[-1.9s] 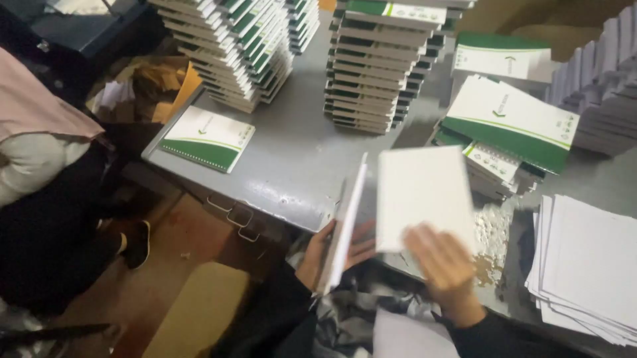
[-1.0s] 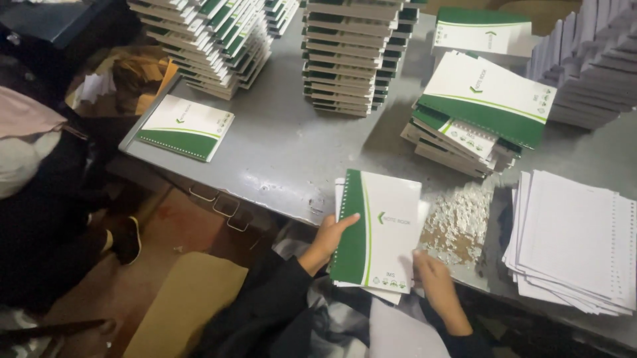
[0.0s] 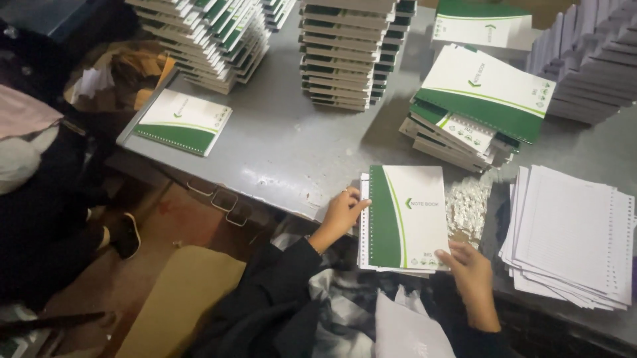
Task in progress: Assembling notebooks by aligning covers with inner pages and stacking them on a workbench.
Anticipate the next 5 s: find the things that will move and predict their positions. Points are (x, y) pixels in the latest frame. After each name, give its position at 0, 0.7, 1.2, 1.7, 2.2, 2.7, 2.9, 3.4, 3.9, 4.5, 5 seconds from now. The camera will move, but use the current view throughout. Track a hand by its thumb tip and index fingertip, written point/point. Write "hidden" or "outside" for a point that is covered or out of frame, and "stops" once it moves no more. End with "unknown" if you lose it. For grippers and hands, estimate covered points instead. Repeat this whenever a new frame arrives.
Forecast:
green and white notebook front cover: (408, 217) (439, 216) (369, 231) (313, 200) stops
stack of punched inner pages: (400, 224) (403, 222) (403, 222) (398, 224) (397, 222) (442, 235) (458, 239) (491, 235) (447, 240) (393, 229) (398, 222)
white punched notebook back cover: hidden (388, 218) (388, 215) (388, 215) (388, 215) (393, 233) (396, 236) (388, 223) (397, 220) (414, 230) (437, 245)
left hand: (370, 201)/(362, 202) (375, 203)/(365, 190) (347, 223)/(347, 218) (291, 180)/(281, 166) (346, 248)/(363, 216) (377, 296)/(383, 250) (365, 262)/(380, 217) (382, 259)/(373, 219) (348, 190)/(374, 178) (369, 214)/(356, 207) (374, 213)/(357, 195)
right hand: (437, 252)/(448, 244) (481, 254)/(485, 245) (350, 308)/(342, 283) (440, 250)/(435, 284) (414, 264)/(420, 273) (493, 256)/(498, 261) (509, 259)/(517, 258) (566, 265)/(581, 274) (515, 246)/(521, 242) (423, 242)/(437, 218) (426, 237)/(442, 224)

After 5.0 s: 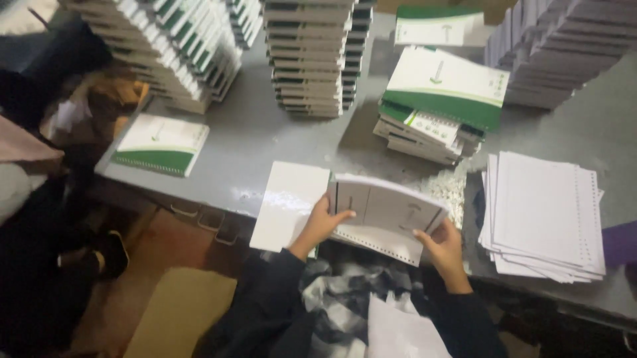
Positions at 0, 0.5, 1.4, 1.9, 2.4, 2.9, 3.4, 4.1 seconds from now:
stack of punched inner pages: (385, 219) (392, 212) (353, 214) (375, 241) (384, 243) (394, 227) (384, 228) (388, 228)
left hand: (359, 212)/(343, 197) (363, 221)/(337, 183) (342, 208)/(343, 199) (369, 221)/(362, 216) (377, 226)/(361, 222) (375, 232)/(359, 222) (366, 224)/(355, 213) (392, 207)/(394, 208)
right hand: (413, 230)/(427, 216) (404, 235)/(411, 223) (366, 270)/(377, 224) (392, 236)/(408, 229) (401, 240)/(418, 234) (406, 230)/(422, 220) (401, 235)/(413, 224) (408, 227)/(416, 220)

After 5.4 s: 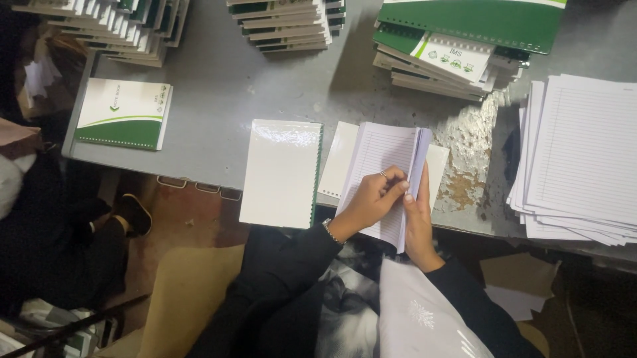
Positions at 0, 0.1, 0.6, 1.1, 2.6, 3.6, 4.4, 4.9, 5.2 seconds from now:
left hand: (407, 183)/(407, 187) (407, 183)/(407, 187) (397, 179)/(410, 180) (407, 183)/(408, 178) (408, 183)/(407, 177) (408, 184)/(407, 178) (403, 180)/(401, 179) (387, 176)/(388, 179) (389, 178)/(390, 178)
right hand: (410, 192)/(428, 163) (410, 193)/(428, 164) (408, 194)/(427, 163) (407, 193)/(427, 163) (403, 193)/(424, 163) (402, 193)/(423, 162) (402, 193)/(426, 162) (485, 200)/(446, 165) (468, 224)/(434, 188)

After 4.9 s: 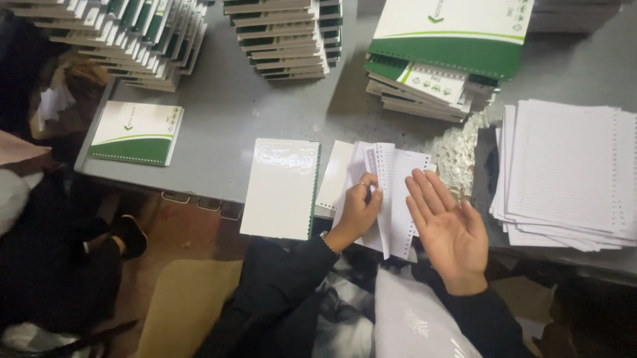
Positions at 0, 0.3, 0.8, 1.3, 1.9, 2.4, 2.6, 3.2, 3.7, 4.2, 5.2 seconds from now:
stack of punched inner pages: (386, 200) (386, 201) (386, 201) (385, 201) (384, 204) (388, 207) (376, 204) (381, 197) (382, 186) (407, 197) (382, 199)
loose lined punched sheets: hidden hidden hidden hidden hidden (387, 186) (530, 158) (559, 173) stops
left hand: (380, 187)/(381, 190) (382, 189)/(383, 190) (382, 190)/(383, 190) (382, 189)/(381, 190) (382, 188)/(381, 189) (358, 192)/(358, 161) (339, 187)/(348, 192) (346, 222)/(338, 232) (340, 214)/(361, 225) (326, 186)/(344, 171) (339, 197)/(332, 175)
right hand: (466, 202)/(431, 172) (450, 219)/(420, 189) (434, 221)/(422, 189) (415, 204)/(419, 182) (416, 211)/(424, 179) (422, 214)/(430, 194) (559, 206)/(594, 186) (474, 224)/(470, 178) (411, 234)/(398, 209) (450, 204)/(442, 188) (413, 206)/(421, 184)

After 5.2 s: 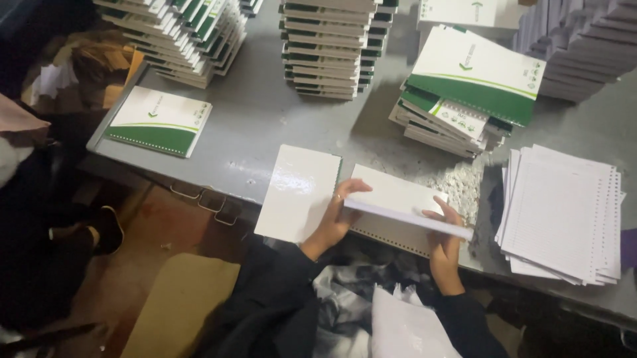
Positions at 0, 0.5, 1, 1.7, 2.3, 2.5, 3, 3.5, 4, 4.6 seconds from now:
stack of punched inner pages: (406, 216) (409, 212) (410, 205) (395, 209) stops
left hand: (367, 209)/(363, 187) (361, 199)/(364, 188) (349, 197)/(350, 184) (346, 203)/(348, 194) (348, 199)/(345, 195) (348, 200)/(345, 195) (353, 226)/(345, 200) (347, 229)/(343, 204) stops
right hand: (432, 227)/(443, 207) (435, 228)/(443, 210) (439, 231)/(446, 219) (433, 244)/(443, 235) (432, 241)/(441, 234) (436, 236)/(441, 234) (433, 257)/(445, 230) (424, 260)/(435, 233) stops

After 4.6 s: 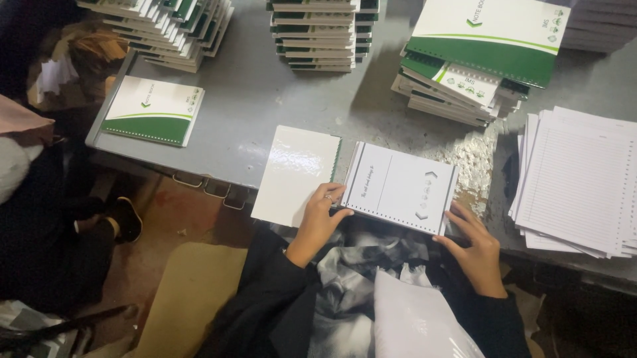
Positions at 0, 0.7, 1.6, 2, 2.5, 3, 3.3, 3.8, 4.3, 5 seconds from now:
green and white notebook front cover: (297, 177) (296, 178) (374, 186) (400, 182) (403, 184) (403, 184) (398, 189) (392, 219) (403, 197) (384, 182)
left hand: (351, 212)/(344, 187) (335, 238)/(313, 179) (374, 229)/(371, 215) (346, 188)/(341, 170) (352, 185)/(348, 168) (348, 187)/(332, 165) (342, 194)/(326, 171) (342, 223)/(334, 213) (336, 201)/(337, 184) (331, 196)/(329, 176)
right hand: (433, 238)/(444, 213) (441, 235)/(463, 201) (401, 238)/(409, 227) (439, 221)/(462, 196) (437, 221)/(461, 198) (441, 220)/(480, 200) (445, 226)/(475, 209) (438, 257)/(458, 243) (443, 222)/(447, 231) (427, 210)/(441, 192)

